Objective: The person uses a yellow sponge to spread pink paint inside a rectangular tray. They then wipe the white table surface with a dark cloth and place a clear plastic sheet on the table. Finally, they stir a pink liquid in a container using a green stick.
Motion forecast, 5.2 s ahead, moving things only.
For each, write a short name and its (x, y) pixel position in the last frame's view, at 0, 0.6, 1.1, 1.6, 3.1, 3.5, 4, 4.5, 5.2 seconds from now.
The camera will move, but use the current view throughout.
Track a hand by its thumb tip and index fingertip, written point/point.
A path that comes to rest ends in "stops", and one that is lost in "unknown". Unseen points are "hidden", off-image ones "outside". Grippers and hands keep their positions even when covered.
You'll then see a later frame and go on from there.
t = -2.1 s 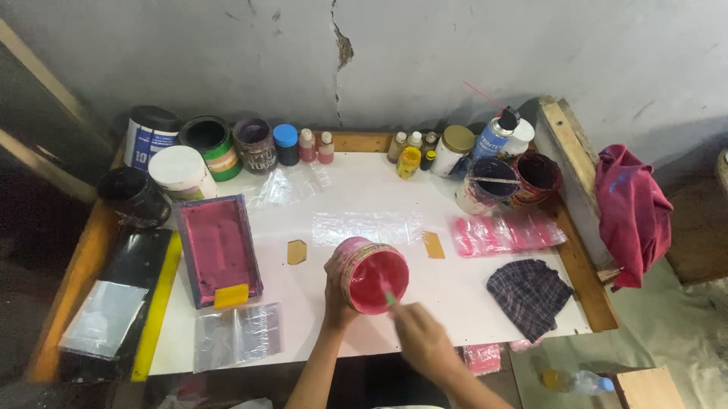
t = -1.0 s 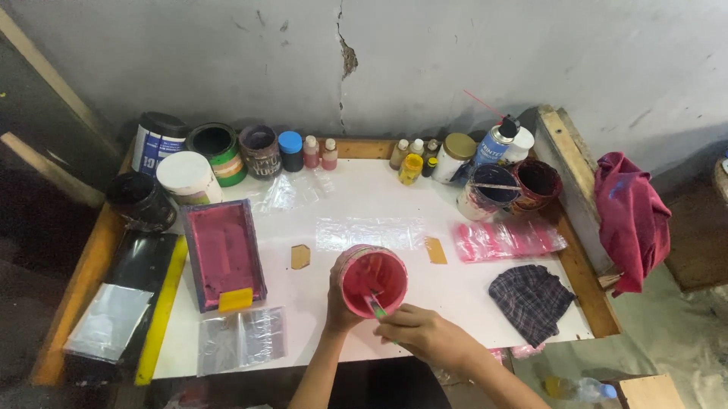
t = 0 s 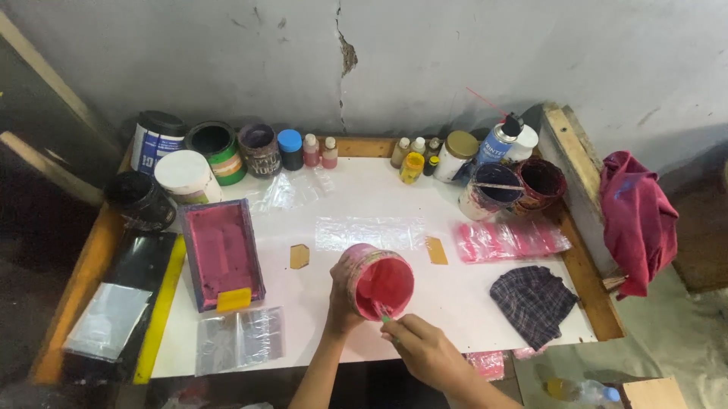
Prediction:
green-handled stirring stick: (384, 317) (426, 291) (440, 295) (425, 309) (395, 301) (390, 321) (394, 316) (400, 298) (397, 300)
left hand: (399, 298)/(374, 258) (402, 301)/(376, 255) (393, 300)/(354, 254) (398, 307)/(370, 255) (389, 316)/(362, 261) (395, 314)/(373, 259) (397, 311)/(373, 261) (392, 298)/(364, 262) (390, 294)/(353, 262)
right hand: (385, 337)/(383, 327) (457, 289)/(444, 287) (476, 300)/(461, 297) (448, 315)/(437, 309) (404, 329)/(392, 320) (404, 351)/(393, 342) (409, 341)/(395, 330) (416, 298)/(405, 299) (416, 302)/(408, 298)

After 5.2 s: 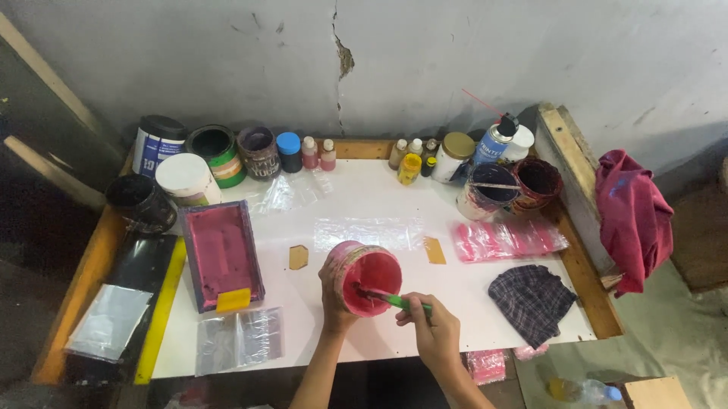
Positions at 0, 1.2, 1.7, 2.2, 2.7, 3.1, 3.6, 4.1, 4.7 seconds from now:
green-handled stirring stick: (394, 300) (406, 268) (384, 287) (395, 285) (398, 278) (384, 276) (382, 276) (383, 279) (388, 274)
left hand: (387, 295)/(350, 263) (381, 288)/(348, 251) (390, 292)/(357, 258) (381, 284)/(345, 262) (386, 291)/(345, 250) (386, 289)/(350, 241) (379, 288)/(340, 247) (388, 296)/(348, 249) (388, 288)/(349, 255)
right hand: (412, 302)/(405, 298) (429, 269)/(417, 269) (396, 303)/(390, 292) (412, 280)/(401, 286) (422, 271)/(409, 276) (401, 294)/(393, 291) (389, 301)/(384, 289) (391, 304)/(383, 294) (394, 295)/(390, 286)

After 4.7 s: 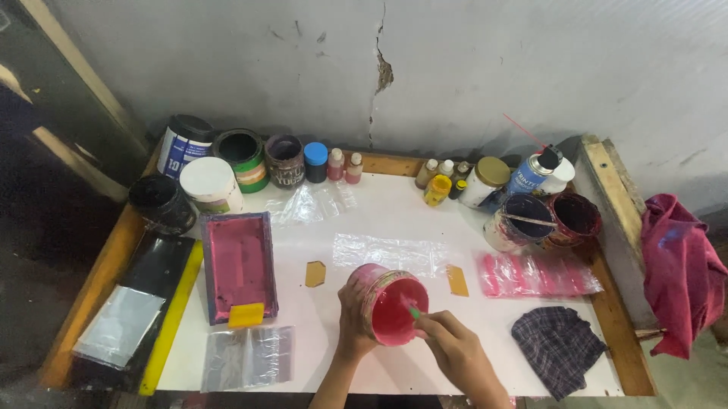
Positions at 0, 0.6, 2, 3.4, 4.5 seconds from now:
pink paint container: (388, 304) (388, 304) (390, 306) (391, 306) (377, 295)
green-handled stirring stick: (414, 312) (422, 303) (401, 322) (399, 344) (445, 315)
left hand: (409, 322)/(372, 284) (409, 318)/(379, 281) (412, 327)/(390, 281) (411, 328)/(379, 287) (401, 321)/(352, 277)
right hand: (419, 337)/(415, 326) (449, 293)/(431, 303) (411, 348)/(403, 335) (401, 361)/(404, 361) (485, 314)/(463, 315)

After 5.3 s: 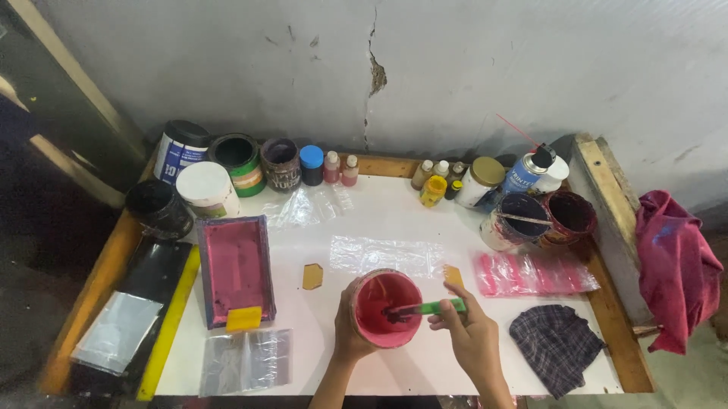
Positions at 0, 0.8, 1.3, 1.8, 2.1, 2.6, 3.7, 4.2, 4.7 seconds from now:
pink paint container: (384, 307) (384, 186) (385, 175) stops
green-handled stirring stick: (427, 308) (408, 167) (408, 155) stops
left hand: (401, 335)/(363, 282) (405, 201)/(365, 175) (397, 195)/(360, 176) (396, 291)/(382, 268) (384, 287)/(386, 286) (381, 292)/(387, 282) (369, 284)/(380, 289) (283, 315)/(292, 313) (204, 306)/(204, 299)
right hand: (444, 302)/(445, 284) (391, 324)/(388, 319) (391, 320)/(391, 318) (416, 282)/(390, 279) (417, 285)/(384, 283) (424, 286)/(389, 277) (402, 311)/(377, 284) (358, 296)/(348, 307) (274, 304)/(267, 287)

